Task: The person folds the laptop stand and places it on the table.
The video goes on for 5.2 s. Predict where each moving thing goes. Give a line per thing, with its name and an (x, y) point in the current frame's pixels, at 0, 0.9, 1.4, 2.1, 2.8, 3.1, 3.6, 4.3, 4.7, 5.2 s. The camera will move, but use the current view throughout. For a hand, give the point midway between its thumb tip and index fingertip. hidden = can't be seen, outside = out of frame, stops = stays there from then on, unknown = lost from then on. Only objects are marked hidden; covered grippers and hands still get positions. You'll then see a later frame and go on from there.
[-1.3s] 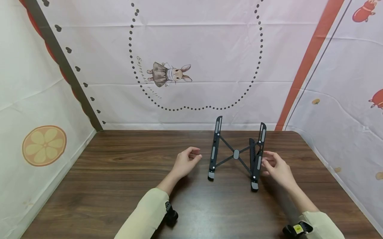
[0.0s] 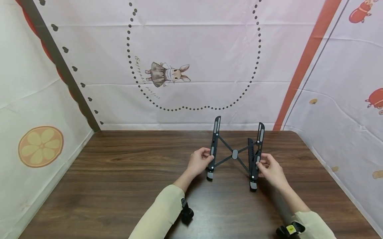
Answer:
black folding laptop stand: (235, 154) (233, 154) (230, 154) (221, 153) (210, 152) (206, 152) (200, 151) (195, 151) stops
left hand: (210, 155) (209, 156) (204, 156) (195, 157) (185, 158) (181, 158) (176, 158) (170, 157) stops
right hand: (257, 160) (255, 160) (251, 160) (242, 159) (231, 157) (227, 155) (221, 154) (215, 154) stops

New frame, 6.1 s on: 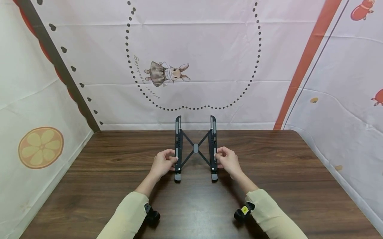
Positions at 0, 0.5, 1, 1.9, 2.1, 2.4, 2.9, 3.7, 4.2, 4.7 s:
left hand: (174, 157) (176, 157) (178, 156) (182, 157) (183, 157) (184, 157) (186, 158) (189, 158) (192, 158) (193, 158)
right hand: (213, 154) (212, 154) (211, 155) (208, 155) (207, 155) (206, 155) (205, 155) (203, 156) stops

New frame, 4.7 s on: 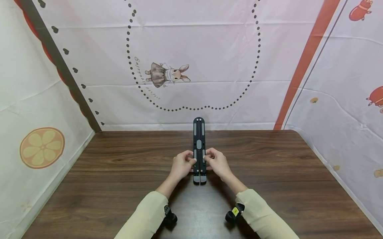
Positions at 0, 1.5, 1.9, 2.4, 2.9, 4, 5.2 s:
left hand: (193, 158) (194, 166) (197, 174) (198, 174) (194, 172) (183, 168) (175, 168)
right hand: (201, 156) (201, 157) (202, 157) (201, 157) (201, 158) (212, 144) (218, 136)

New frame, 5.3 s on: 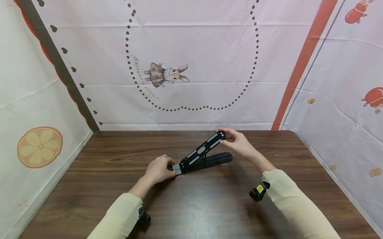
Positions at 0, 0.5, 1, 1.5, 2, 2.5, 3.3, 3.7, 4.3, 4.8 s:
black folding laptop stand: (201, 151) (200, 149) (197, 147) stops
left hand: (173, 169) (170, 165) (168, 160) (166, 155) (168, 153) (178, 152) stops
right hand: (217, 136) (215, 135) (213, 135) (212, 135) (211, 135) (211, 134) (214, 140) (216, 151) (219, 159) (220, 161)

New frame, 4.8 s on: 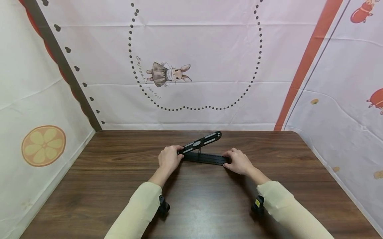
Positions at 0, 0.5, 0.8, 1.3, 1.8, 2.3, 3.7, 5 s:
left hand: (181, 151) (182, 150) (183, 149) (184, 148) (184, 146) (186, 145) (185, 146) (191, 143)
right hand: (222, 161) (223, 165) (223, 168) (222, 174) (220, 177) (216, 180) (209, 182) (203, 185)

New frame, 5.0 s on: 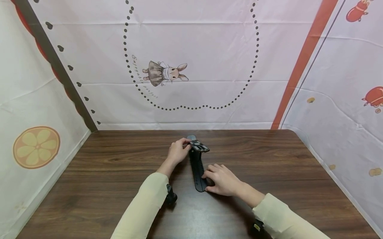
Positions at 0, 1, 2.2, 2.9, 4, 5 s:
left hand: (189, 143) (189, 142) (187, 146) (187, 155) (188, 155) (189, 151)
right hand: (201, 185) (196, 186) (202, 165) (199, 155) (196, 155) (196, 152)

